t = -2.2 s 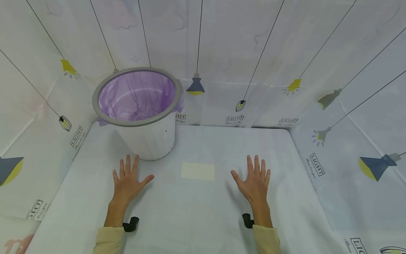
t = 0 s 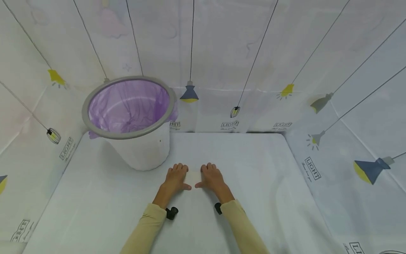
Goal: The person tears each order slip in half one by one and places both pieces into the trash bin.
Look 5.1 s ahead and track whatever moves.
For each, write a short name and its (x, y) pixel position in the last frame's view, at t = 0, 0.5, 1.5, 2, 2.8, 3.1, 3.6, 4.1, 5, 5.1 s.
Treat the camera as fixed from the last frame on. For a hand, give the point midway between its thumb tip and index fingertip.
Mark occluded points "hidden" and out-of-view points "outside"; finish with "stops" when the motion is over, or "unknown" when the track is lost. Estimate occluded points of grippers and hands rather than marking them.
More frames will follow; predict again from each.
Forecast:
cream paper order slip: (194, 176) (194, 180) (198, 184) (199, 179) (201, 180) (201, 179) (202, 178) (202, 177) (208, 173) (208, 172)
left hand: (194, 179) (195, 181) (203, 172) (203, 169) (203, 165) (202, 166) (203, 166) (203, 165) (197, 161) (197, 161)
right hand: (204, 179) (204, 181) (205, 173) (205, 168) (205, 164) (206, 164) (208, 165) (208, 164) (212, 159) (213, 159)

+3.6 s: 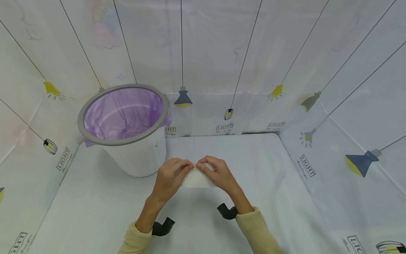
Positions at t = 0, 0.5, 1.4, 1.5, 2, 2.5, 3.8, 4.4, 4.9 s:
cream paper order slip: (197, 179) (197, 178) (203, 174) (203, 173) (204, 171) (205, 170) (159, 118) (146, 112) (141, 111)
cream paper slip half: hidden hidden (184, 170) (184, 170) (184, 170) (177, 173) (126, 125) (116, 120) (113, 118)
left hand: (198, 167) (198, 166) (191, 163) (191, 162) (190, 162) (184, 160) (132, 111) (125, 107) (122, 104)
right hand: (202, 165) (203, 165) (207, 160) (208, 160) (210, 160) (208, 156) (160, 106) (146, 102) (141, 100)

